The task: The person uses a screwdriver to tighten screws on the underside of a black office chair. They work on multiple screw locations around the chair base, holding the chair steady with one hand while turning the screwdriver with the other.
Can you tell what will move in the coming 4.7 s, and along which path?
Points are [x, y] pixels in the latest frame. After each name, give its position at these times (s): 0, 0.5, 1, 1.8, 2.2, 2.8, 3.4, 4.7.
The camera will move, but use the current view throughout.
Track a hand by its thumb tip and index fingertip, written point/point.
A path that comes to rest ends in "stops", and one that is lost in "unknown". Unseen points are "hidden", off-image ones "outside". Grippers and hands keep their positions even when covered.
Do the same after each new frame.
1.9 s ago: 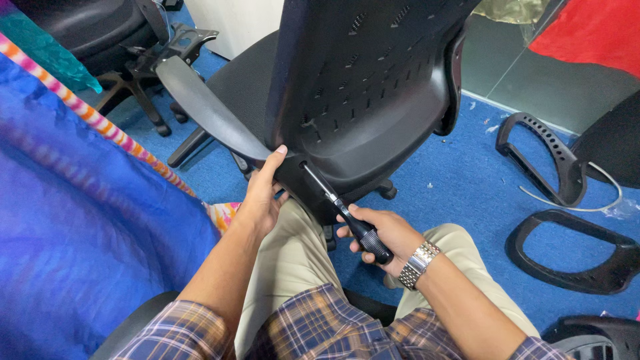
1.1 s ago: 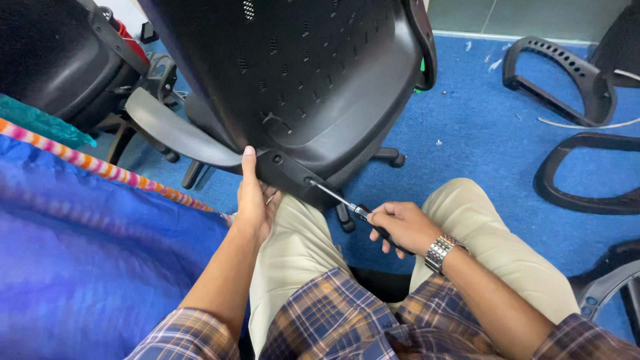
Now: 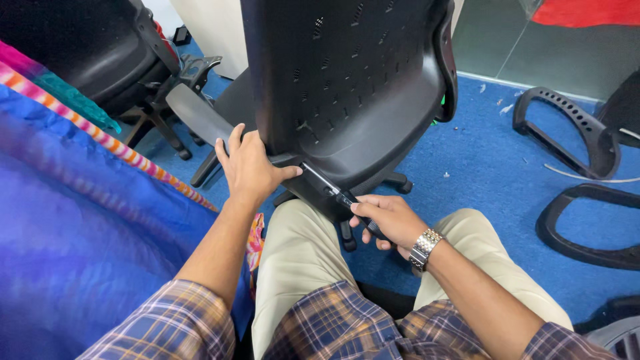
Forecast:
black office chair with perforated backrest: [330, 108] [329, 106] [326, 108] [327, 108] [325, 105] [317, 100] [322, 102] [323, 103]
right hand: [355, 205]/[348, 206] [365, 197]/[345, 208] [366, 191]/[354, 205] [364, 199]/[350, 209] [360, 201]/[352, 210] [360, 206]/[356, 211] [354, 215]/[356, 197] [366, 192]/[351, 204]

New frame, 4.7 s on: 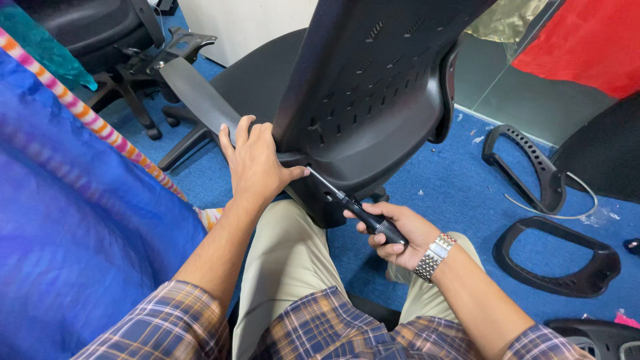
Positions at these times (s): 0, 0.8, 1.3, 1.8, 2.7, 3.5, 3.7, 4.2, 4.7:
right hand: [369, 203]/[350, 213] [376, 206]/[355, 214] [363, 214]/[368, 207] [350, 221]/[348, 227] [357, 218]/[360, 210] [362, 211]/[360, 212] [376, 207]/[347, 214] [356, 218]/[363, 211] [353, 230]/[348, 225]

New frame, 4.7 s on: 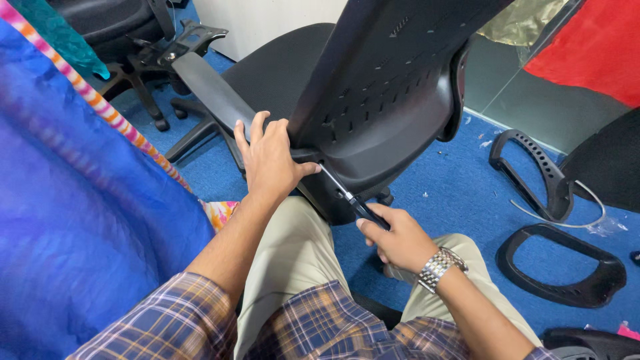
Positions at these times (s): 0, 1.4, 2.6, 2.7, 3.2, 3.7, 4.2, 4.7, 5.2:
right hand: [360, 226]/[355, 221] [369, 217]/[371, 211] [367, 213]/[347, 219] [361, 225]/[355, 226] [369, 214]/[351, 222] [365, 215]/[364, 222] [361, 224]/[364, 233] [380, 207]/[352, 211] [375, 211]/[369, 214]

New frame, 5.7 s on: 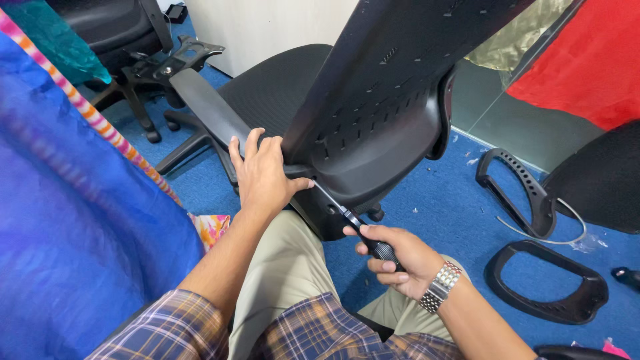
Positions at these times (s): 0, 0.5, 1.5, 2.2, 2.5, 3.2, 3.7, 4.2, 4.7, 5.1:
right hand: [369, 231]/[353, 236] [370, 226]/[342, 238] [361, 235]/[366, 228] [355, 241]/[362, 233] [363, 223]/[351, 230] [356, 230]/[346, 239] [370, 221]/[349, 228] [375, 220]/[355, 228] [361, 240]/[363, 238] [359, 236]/[362, 240]

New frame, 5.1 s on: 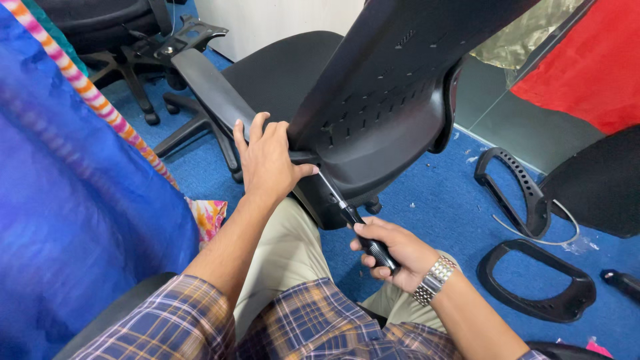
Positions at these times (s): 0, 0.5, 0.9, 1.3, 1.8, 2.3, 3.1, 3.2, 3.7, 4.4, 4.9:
black-handled screwdriver: [356, 221] [362, 218] [365, 215] [364, 216] [366, 212] [365, 209] [370, 209] stops
black office chair with perforated backrest: [346, 111] [342, 111] [343, 110] [345, 108] [344, 109] [340, 107] [326, 109] [326, 109] [330, 110] [337, 112] [338, 113]
right hand: [360, 226]/[362, 230] [378, 219]/[361, 224] [366, 229]/[370, 218] [387, 217]/[364, 217] [389, 216]/[371, 212] [371, 224]/[366, 221] [372, 234]/[372, 230] [369, 234]/[371, 229] [375, 220]/[372, 224] [377, 224]/[380, 225] [373, 228]/[380, 229]

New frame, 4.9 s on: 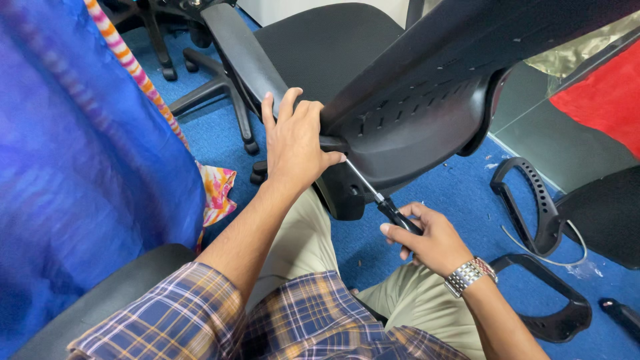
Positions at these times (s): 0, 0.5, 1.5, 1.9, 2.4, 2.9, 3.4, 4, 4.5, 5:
black office chair with perforated backrest: [373, 102] [376, 99] [380, 101] [380, 102] [379, 103] [380, 100] [380, 100] [382, 101] [386, 98] [387, 98]
right hand: [389, 229]/[395, 231] [394, 219]/[386, 232] [392, 216]/[383, 234] [386, 221]/[388, 230] [395, 220]/[385, 233] [395, 217]/[387, 225] [385, 226]/[389, 229] [392, 217]/[383, 234] [399, 216]/[380, 233] [386, 216]/[378, 230]

